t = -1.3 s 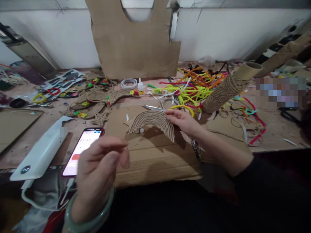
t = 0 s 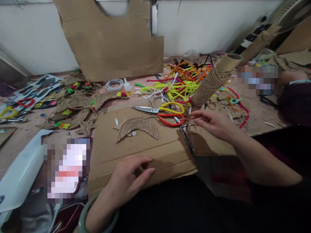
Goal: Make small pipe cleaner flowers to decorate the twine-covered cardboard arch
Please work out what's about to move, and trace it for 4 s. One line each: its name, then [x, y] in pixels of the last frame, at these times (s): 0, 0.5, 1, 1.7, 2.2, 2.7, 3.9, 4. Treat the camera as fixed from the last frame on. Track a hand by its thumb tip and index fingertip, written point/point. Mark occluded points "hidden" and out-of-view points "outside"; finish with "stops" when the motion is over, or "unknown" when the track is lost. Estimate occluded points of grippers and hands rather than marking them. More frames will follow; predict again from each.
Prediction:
bunch of white strips: [166, 87] [166, 87] [166, 87] [166, 87] [166, 87] [151, 91] [154, 74] [153, 78]
loose length of jute twine: [192, 126] [195, 123] [201, 125] stops
left hand: [151, 169]/[153, 162] [153, 164]/[154, 159] [170, 152]/[169, 147] [152, 120]/[154, 122] [152, 121]/[155, 123] [153, 122]/[156, 125] stops
right hand: [194, 121]/[189, 117] [195, 122]/[191, 119] [190, 123]/[184, 120] [172, 88]/[164, 83] [168, 87]/[169, 90] [158, 90]/[160, 92] [156, 77]/[154, 75] [156, 79]/[152, 74]

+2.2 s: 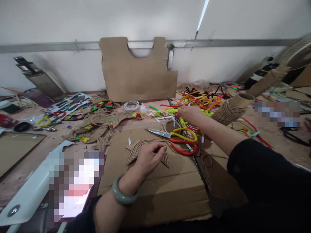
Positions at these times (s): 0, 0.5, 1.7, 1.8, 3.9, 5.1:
bunch of white strips: [171, 116] [163, 114] [167, 101] [165, 104] outside hidden
right hand: [180, 113]/[181, 115] [170, 115]/[172, 116] [169, 104]/[167, 101] [169, 105]/[166, 100] [280, 204]/[256, 184] [234, 145]/[234, 149]

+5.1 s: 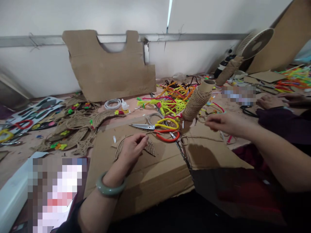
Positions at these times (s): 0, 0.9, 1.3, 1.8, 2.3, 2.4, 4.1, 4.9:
spool of jute twine: [197, 101] [215, 88] [177, 101] [166, 91] [159, 113] [156, 116] hidden [195, 103]
loose length of jute twine: [195, 138] [195, 138] [195, 138] [195, 138] [195, 138] [195, 138] [185, 143] [181, 144]
left hand: [147, 137]/[149, 140] [148, 137]/[150, 139] [153, 146]/[150, 125] [152, 143]/[154, 133] [149, 140]/[151, 132] [152, 144]/[153, 134] [152, 143]/[154, 148] [151, 143]/[152, 149]
right hand: [206, 124]/[207, 128] [210, 94]/[212, 85] [181, 101]/[174, 96] [168, 88]/[168, 87] [163, 101]/[153, 107] [163, 103]/[154, 109] unknown

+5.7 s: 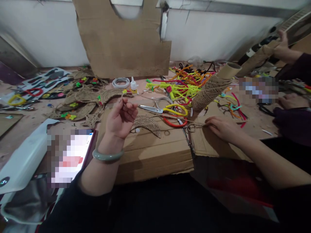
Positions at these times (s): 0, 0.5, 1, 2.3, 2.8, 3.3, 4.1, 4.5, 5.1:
loose length of jute twine: [193, 126] [211, 94] [214, 60] [208, 115] [202, 119] [210, 119] [203, 110] [208, 114] [195, 121]
left hand: [122, 98]/[125, 101] [129, 102]/[131, 102] [141, 107]/[141, 106] [129, 99]/[131, 106] [120, 98]/[124, 103] [145, 108]/[149, 110] [141, 106]/[144, 108] [146, 109]/[146, 111] [145, 108]/[144, 110]
right hand: [209, 126]/[204, 126] [258, 80]/[255, 84] [263, 18]/[275, 16] unknown

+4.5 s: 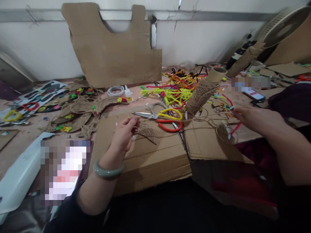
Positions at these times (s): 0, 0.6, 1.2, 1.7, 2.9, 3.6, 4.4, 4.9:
twine-covered cardboard arch: [141, 129] [141, 129] [141, 129] [141, 129] [145, 112] [145, 106] [143, 102] [141, 103]
loose length of jute twine: [199, 118] [189, 125] [195, 129] [194, 130] [205, 120] stops
left hand: [140, 117]/[140, 119] [138, 116]/[138, 119] [130, 114]/[130, 117] [120, 110]/[123, 113] [137, 118]/[138, 118] [137, 119]/[135, 120] [123, 110]/[124, 112] [129, 114]/[131, 119]

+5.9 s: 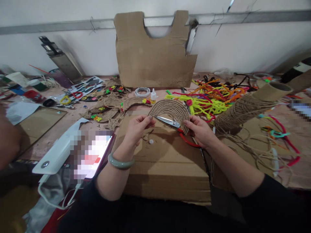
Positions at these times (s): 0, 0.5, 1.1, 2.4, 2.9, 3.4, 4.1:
twine-covered cardboard arch: [170, 107] [167, 114] [167, 111] [155, 128] stops
left hand: [152, 116]/[153, 120] [156, 121]/[156, 124] [156, 119]/[154, 125] [127, 110]/[132, 110] [135, 110]/[138, 111] [143, 111]/[139, 111] [154, 116]/[154, 120]
right hand: [183, 121]/[184, 121] [179, 126]/[177, 123] [182, 123]/[183, 124] [171, 134]/[169, 127] [184, 129]/[182, 126] [184, 128]/[180, 119] [181, 130]/[177, 119]

